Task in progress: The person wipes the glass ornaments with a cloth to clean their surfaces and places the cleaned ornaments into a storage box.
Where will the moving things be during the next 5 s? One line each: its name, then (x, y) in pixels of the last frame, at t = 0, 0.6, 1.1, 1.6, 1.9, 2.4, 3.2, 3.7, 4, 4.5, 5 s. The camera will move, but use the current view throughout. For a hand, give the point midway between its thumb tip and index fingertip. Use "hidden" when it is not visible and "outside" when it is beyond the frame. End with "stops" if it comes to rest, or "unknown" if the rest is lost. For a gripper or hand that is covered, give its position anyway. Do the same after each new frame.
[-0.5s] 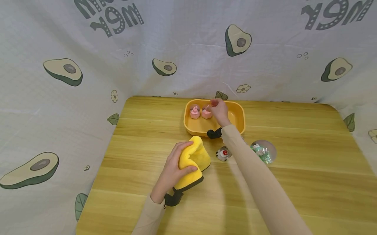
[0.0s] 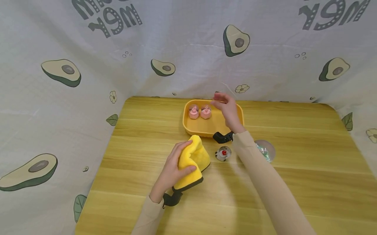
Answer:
right hand: (221, 97) (237, 103) (249, 120) (247, 139) (244, 146) (240, 151) (233, 153) (230, 155) (229, 156) (230, 155) (232, 153)

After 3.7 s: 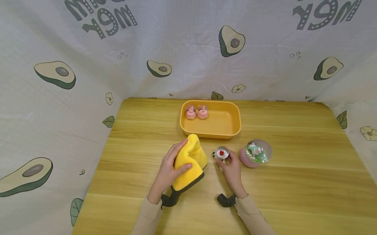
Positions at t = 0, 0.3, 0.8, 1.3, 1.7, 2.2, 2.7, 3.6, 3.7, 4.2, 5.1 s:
yellow cloth with dark edge: (190, 161) (190, 161) (190, 162) (190, 162) (190, 161) (191, 160) (192, 161) (198, 167) (197, 168) (199, 163) (201, 163)
Santa snow globe with white base: (221, 153) (220, 154) (221, 152) (223, 150) (223, 149) (222, 149) (216, 151) (209, 159) (209, 159) (212, 160) (213, 160)
left hand: (197, 153) (197, 153) (197, 153) (197, 153) (197, 151) (198, 151) (200, 151) (207, 152) (208, 153) (212, 159) (214, 162)
right hand: (228, 155) (227, 156) (228, 154) (229, 153) (230, 154) (234, 151) (230, 154) (222, 165) (221, 164) (224, 162) (221, 160)

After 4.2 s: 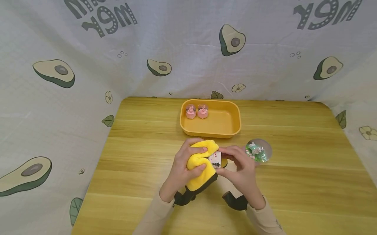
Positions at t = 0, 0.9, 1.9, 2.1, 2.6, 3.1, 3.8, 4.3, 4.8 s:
Santa snow globe with white base: (213, 159) (214, 160) (208, 159) (208, 161) (212, 159) (214, 162) (211, 157) (206, 160) (207, 163)
left hand: (213, 158) (214, 161) (206, 152) (206, 154) (210, 158) (214, 163) (211, 158) (206, 154) (206, 155)
right hand: (224, 161) (222, 159) (217, 169) (217, 168) (223, 160) (222, 156) (218, 159) (214, 166) (215, 171)

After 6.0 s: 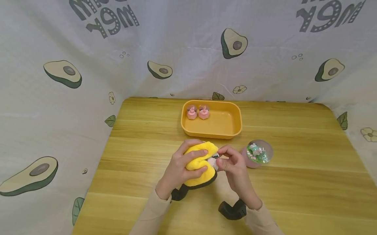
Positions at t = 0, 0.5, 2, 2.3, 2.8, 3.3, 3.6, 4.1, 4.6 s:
Santa snow globe with white base: (213, 160) (216, 161) (211, 160) (215, 158) (225, 150) (234, 148) (235, 147) (231, 149) (222, 155)
left hand: (215, 161) (218, 163) (210, 156) (213, 159) (208, 154) stops
right hand: (223, 157) (224, 157) (222, 167) (225, 159) (242, 152) (242, 148) (241, 147) (237, 151) (233, 155)

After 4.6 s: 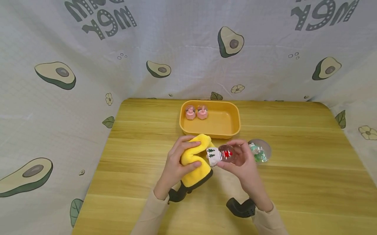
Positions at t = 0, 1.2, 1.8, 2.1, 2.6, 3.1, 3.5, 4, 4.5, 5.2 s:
Santa snow globe with white base: (220, 154) (208, 158) (211, 161) (213, 160) (215, 161) (211, 159) (210, 161) (209, 161) (212, 158) (208, 160)
left hand: (206, 154) (207, 152) (211, 157) (213, 160) (217, 163) (210, 156) (209, 154) (208, 155) (211, 160) (207, 156)
right hand: (231, 155) (221, 166) (222, 167) (224, 162) (226, 156) (219, 160) (219, 165) (219, 165) (222, 160) (219, 162)

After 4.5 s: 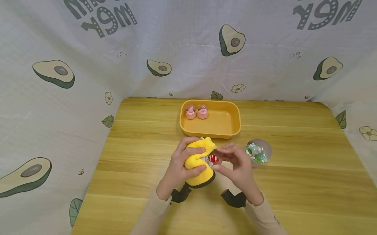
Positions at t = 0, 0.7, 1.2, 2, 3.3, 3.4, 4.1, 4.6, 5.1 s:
left hand: (212, 160) (208, 156) (212, 160) (205, 155) (208, 153) (210, 155) (212, 162) (211, 159) (209, 158)

